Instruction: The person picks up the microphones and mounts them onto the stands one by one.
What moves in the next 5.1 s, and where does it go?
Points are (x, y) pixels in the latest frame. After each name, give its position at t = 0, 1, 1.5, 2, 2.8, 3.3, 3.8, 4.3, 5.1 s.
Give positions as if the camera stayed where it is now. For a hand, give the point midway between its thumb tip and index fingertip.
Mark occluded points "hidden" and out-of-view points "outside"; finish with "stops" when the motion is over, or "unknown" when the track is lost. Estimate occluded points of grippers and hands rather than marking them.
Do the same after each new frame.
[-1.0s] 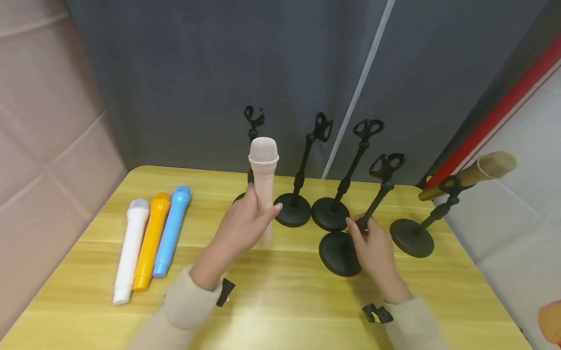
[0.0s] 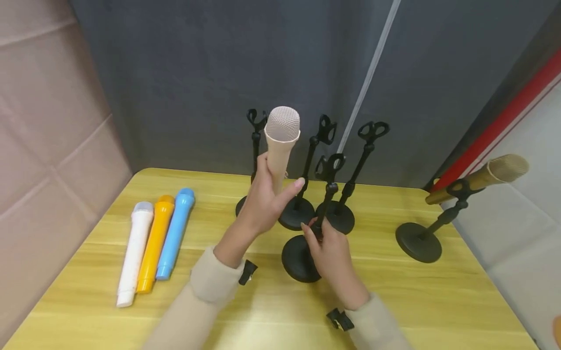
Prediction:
pale pink microphone: (278, 160) (300, 138) (300, 140) (303, 141) (308, 151) stops
black microphone stand: (319, 221) (293, 221) stops
left hand: (289, 166) (315, 152) (316, 154) (317, 155) (320, 164) (321, 164) (317, 159) (278, 177) (300, 236)
right hand: (306, 229) (280, 231) (279, 232) (279, 232) (280, 233) (280, 233) (280, 233) (278, 240) (278, 262)

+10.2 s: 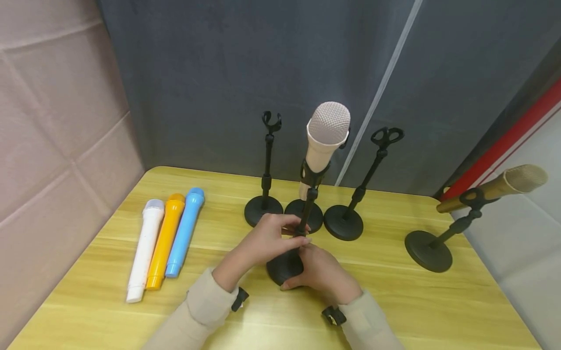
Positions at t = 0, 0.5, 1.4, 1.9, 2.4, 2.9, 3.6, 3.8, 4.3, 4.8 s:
pale pink microphone: (319, 155) (319, 155) (312, 180) (312, 180) (307, 183) (307, 183) (308, 192) stops
black microphone stand: (302, 225) (302, 225) (299, 236) stops
left hand: (309, 239) (307, 236) (308, 233) (309, 231) (308, 234) (310, 225) (308, 232) stops

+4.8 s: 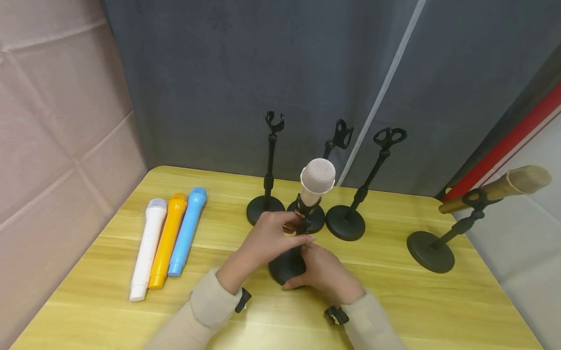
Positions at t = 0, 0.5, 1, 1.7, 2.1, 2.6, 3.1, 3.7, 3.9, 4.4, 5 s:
left hand: (311, 236) (309, 235) (310, 236) (310, 238) (311, 239) (310, 236) (310, 237) (309, 237) (309, 238) (309, 241) (290, 276)

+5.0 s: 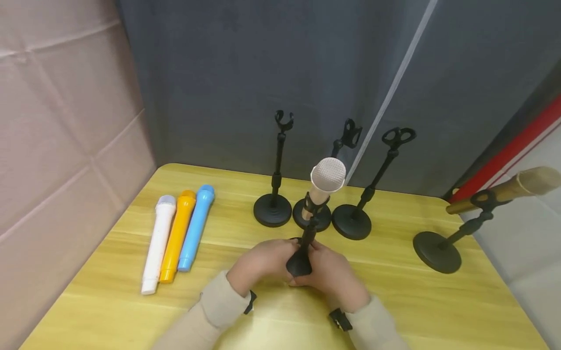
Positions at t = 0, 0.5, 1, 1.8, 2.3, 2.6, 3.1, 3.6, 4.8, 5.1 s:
pale pink microphone: (320, 192) (320, 192) (320, 193) (348, 200) (372, 202) (385, 202) (409, 200) (421, 195) (431, 183) (432, 181)
black microphone stand: (308, 237) (308, 237) (308, 237) (330, 244) (350, 247) (362, 247) (383, 243) (395, 237) (406, 225) (407, 222)
left hand: (297, 273) (296, 268) (294, 271) (313, 280) (331, 283) (341, 283) (361, 280) (377, 280) (391, 263) (392, 261)
right hand: (295, 265) (297, 264) (298, 263) (316, 277) (333, 279) (343, 279) (359, 275) (373, 270) (387, 259) (389, 256)

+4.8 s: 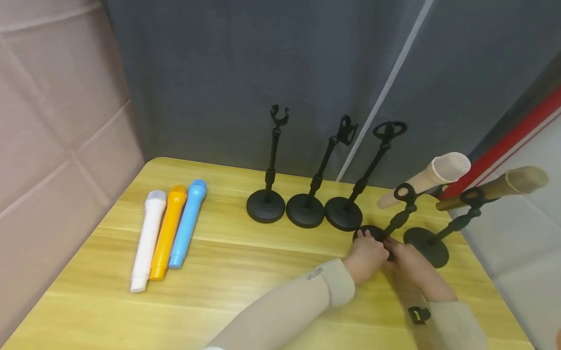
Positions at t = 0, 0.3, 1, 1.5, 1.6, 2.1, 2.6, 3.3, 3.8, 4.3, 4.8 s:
left hand: (383, 259) (384, 257) (386, 254) (381, 252) (375, 252) (359, 256) (312, 260) (243, 227) (212, 221) (197, 216) (187, 208)
right hand: (379, 255) (380, 252) (384, 249) (384, 250) (383, 249) (378, 252) (356, 252) (345, 227) (355, 205) (360, 187) (364, 172)

